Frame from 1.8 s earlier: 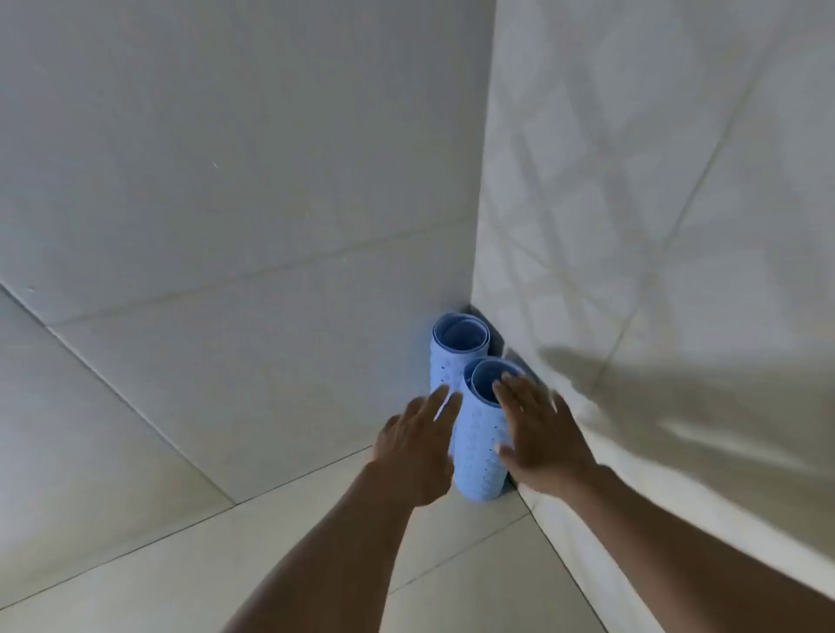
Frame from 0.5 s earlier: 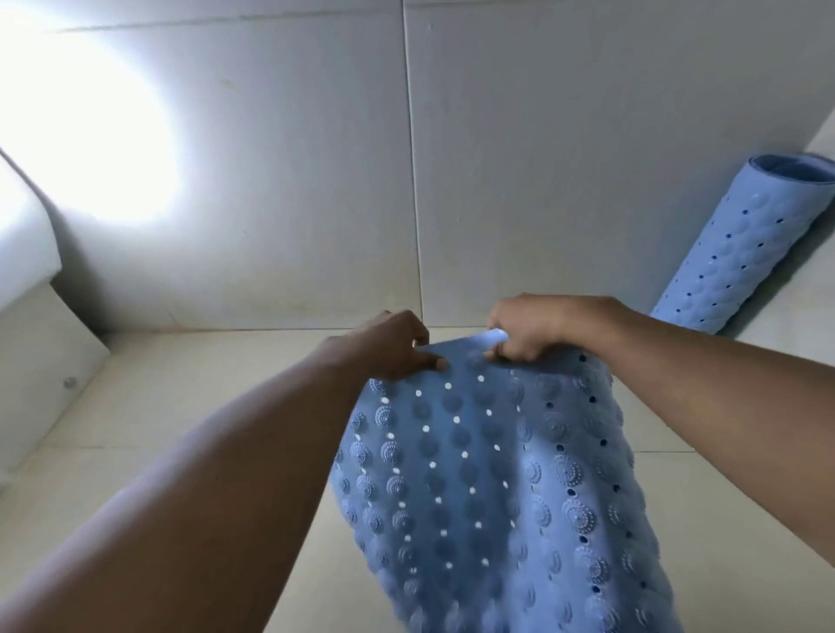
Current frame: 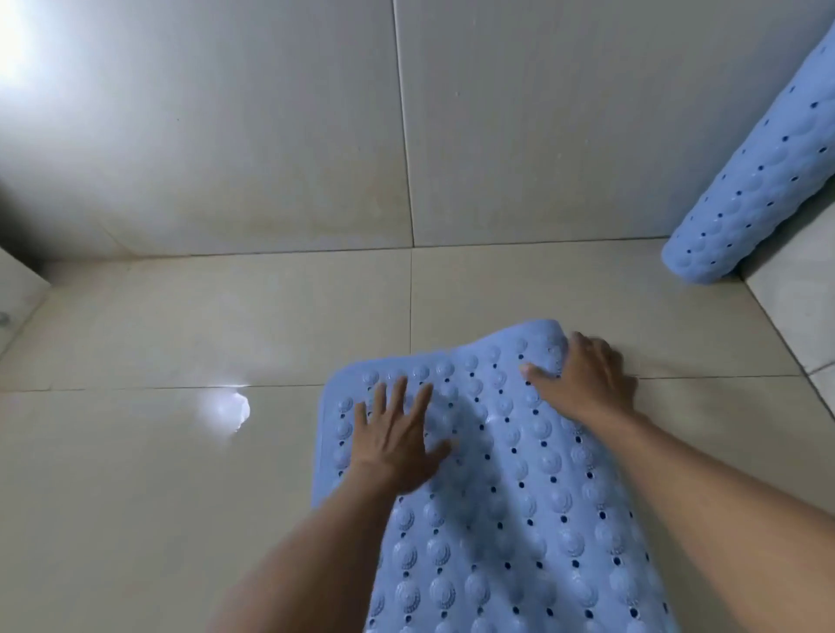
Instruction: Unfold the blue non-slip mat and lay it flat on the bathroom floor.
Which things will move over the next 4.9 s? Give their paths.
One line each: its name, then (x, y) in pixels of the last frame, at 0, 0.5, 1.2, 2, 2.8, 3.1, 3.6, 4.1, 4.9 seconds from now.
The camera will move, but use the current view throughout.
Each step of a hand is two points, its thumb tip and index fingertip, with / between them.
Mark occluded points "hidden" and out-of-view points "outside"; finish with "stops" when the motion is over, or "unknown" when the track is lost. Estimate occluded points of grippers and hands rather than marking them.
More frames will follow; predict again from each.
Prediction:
blue non-slip bath mat: (485, 489) (469, 491) (497, 500) (517, 481) (511, 468) (513, 468) (509, 454) stops
left hand: (455, 436)/(426, 376) (456, 464)/(419, 398) (523, 510)/(484, 425) (509, 491)/(472, 412) (507, 484)/(470, 407) (504, 472)/(467, 402) (569, 374)/(539, 332) (561, 389)/(534, 352) (479, 408)/(463, 362)
right hand: (525, 365)/(570, 346) (552, 445)/(556, 452) (618, 438)/(627, 443) (671, 413)/(745, 390) (632, 471)/(662, 435) (636, 471)/(663, 435) (616, 365)/(623, 336) (609, 380)/(618, 351) (546, 402)/(557, 371)

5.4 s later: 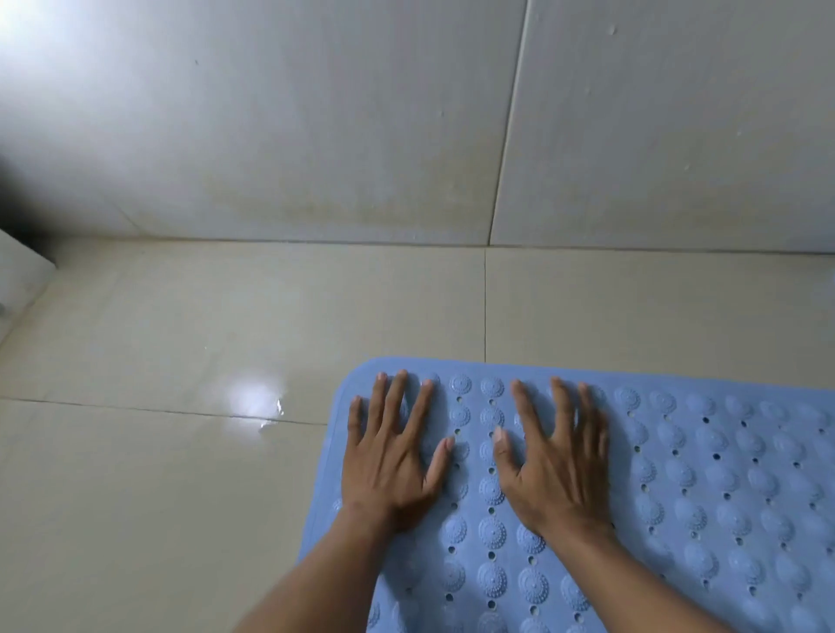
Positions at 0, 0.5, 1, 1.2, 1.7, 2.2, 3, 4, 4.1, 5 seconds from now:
left hand: (446, 437)/(426, 383) (449, 441)/(426, 387) (452, 430)/(427, 377) (526, 549)/(468, 465) outside/(753, 563) outside/(759, 579) outside/(772, 597) (432, 611)/(407, 525) (433, 616)/(408, 529) outside/(454, 612)
right hand: (505, 437)/(521, 393) (501, 440)/(501, 394) (510, 463)/(515, 405) (623, 615)/(619, 536) outside outside outside (492, 606)/(501, 536) (493, 608)/(501, 537) outside

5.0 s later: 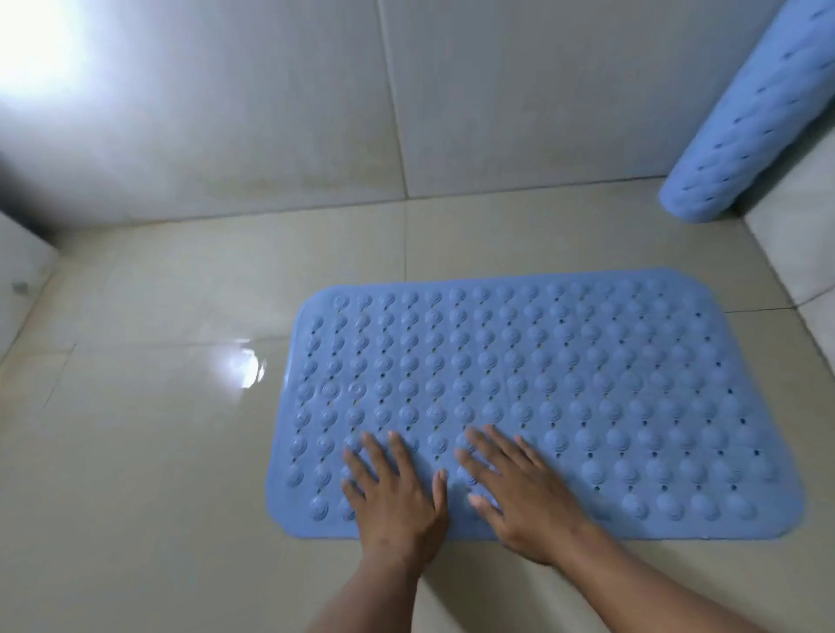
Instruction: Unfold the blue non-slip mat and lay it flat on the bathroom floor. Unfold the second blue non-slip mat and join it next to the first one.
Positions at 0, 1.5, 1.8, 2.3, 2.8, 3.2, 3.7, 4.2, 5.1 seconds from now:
blue non-slip bath mat: (754, 111) (824, 92) (768, 185) (487, 290) (484, 310) (517, 366) (520, 468) outside outside
left hand: (440, 470)/(386, 438) outside (753, 67)/outside (385, 214)/(353, 217) (379, 251)/(375, 239) (445, 292)/(431, 272) (388, 446)/(359, 427) outside outside/(404, 616)
right hand: (472, 501)/(461, 459) outside outside (419, 142)/(442, 122) (440, 183)/(444, 157) (621, 324)/(614, 243) (635, 494)/(682, 453) outside outside

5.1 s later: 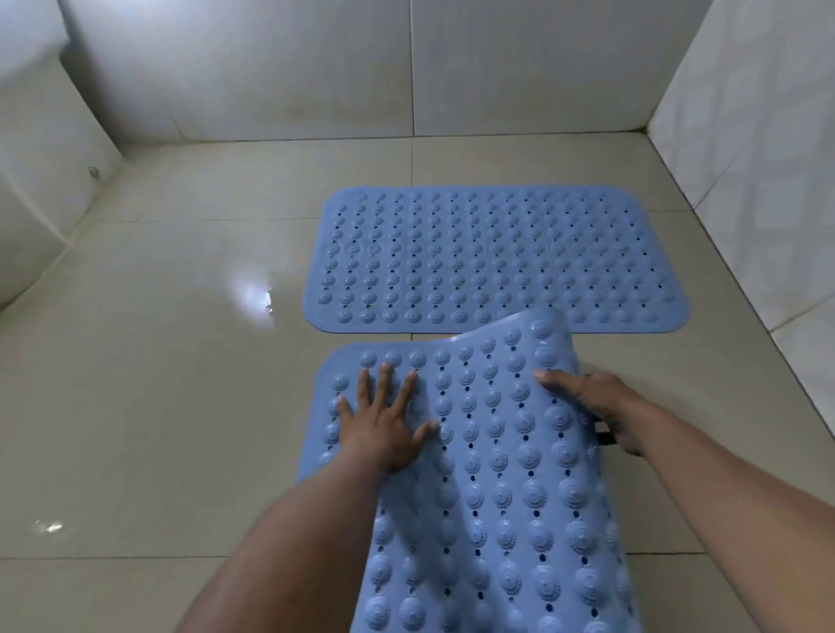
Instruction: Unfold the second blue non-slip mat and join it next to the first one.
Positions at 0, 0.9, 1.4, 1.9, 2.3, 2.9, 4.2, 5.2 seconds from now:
blue non-slip bath mat: (470, 483) (513, 497) (527, 482) (521, 470) (526, 476) (519, 473) (510, 467) (510, 467)
left hand: (437, 419)/(410, 369) (485, 464)/(458, 392) (488, 456)/(455, 383) (486, 451)/(453, 379) (482, 453)/(447, 383) (468, 449)/(434, 377) (585, 405)/(559, 361) (388, 399)/(372, 356)
right hand: (532, 381)/(549, 396) (622, 413)/(653, 408) (669, 383)/(756, 372) (653, 437)/(707, 405) (588, 446)/(626, 403) (581, 441)/(616, 406) (621, 388)/(620, 353) (446, 398)/(444, 363)

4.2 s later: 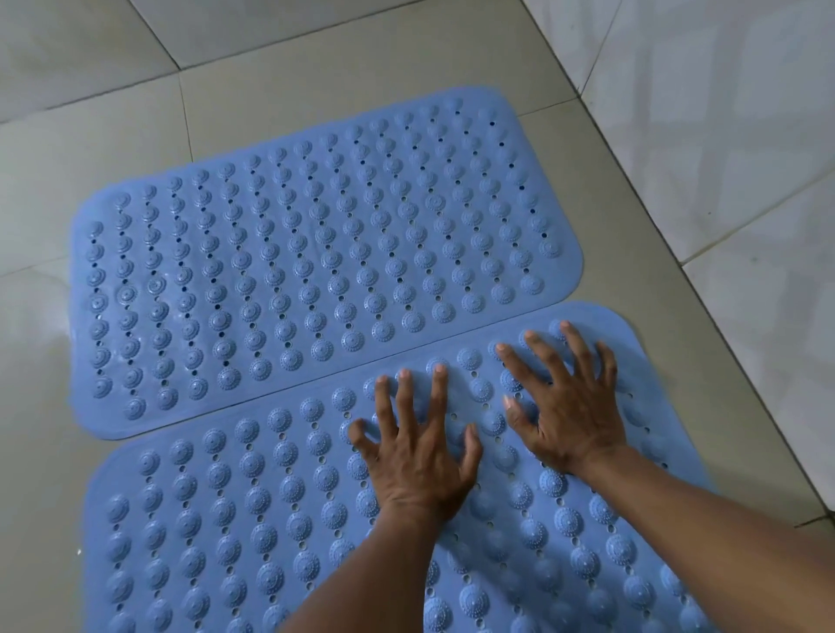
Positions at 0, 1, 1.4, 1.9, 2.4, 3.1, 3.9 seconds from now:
left hand: (471, 432)/(436, 376) (199, 538)/(167, 477) (236, 493)/(212, 441) (240, 497)/(223, 442) (234, 497)/(199, 449) (539, 573)/(513, 510) (536, 572)/(506, 502)
right hand: (510, 398)/(506, 346) (283, 501)/(280, 441) (281, 477)/(261, 430) (281, 475)/(265, 422) (294, 503)/(284, 449) (586, 527)/(583, 466) (578, 528)/(555, 470)

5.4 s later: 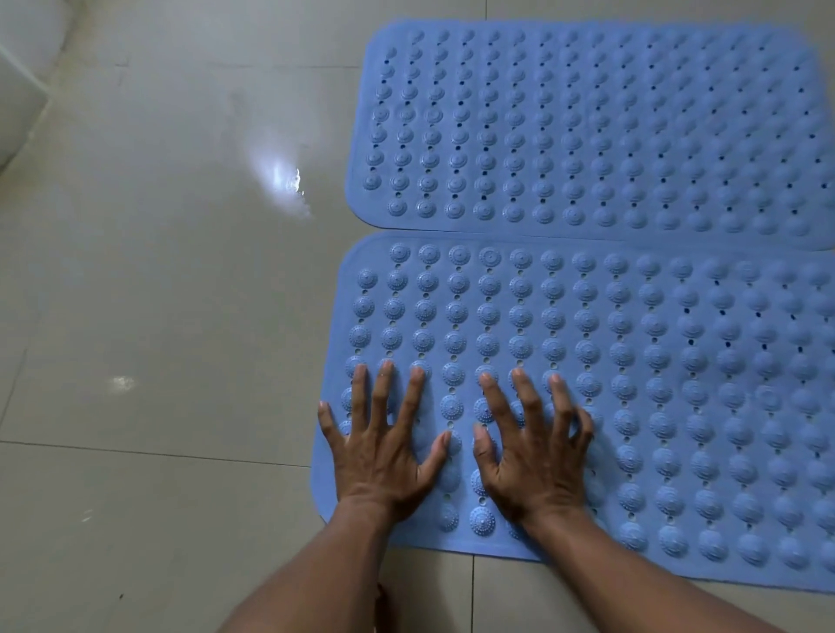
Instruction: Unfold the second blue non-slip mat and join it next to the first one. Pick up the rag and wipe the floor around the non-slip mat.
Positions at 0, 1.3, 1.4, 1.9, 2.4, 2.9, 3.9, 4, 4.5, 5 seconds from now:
left hand: (444, 433)/(414, 374) outside unknown
right hand: (483, 428)/(495, 378) outside unknown

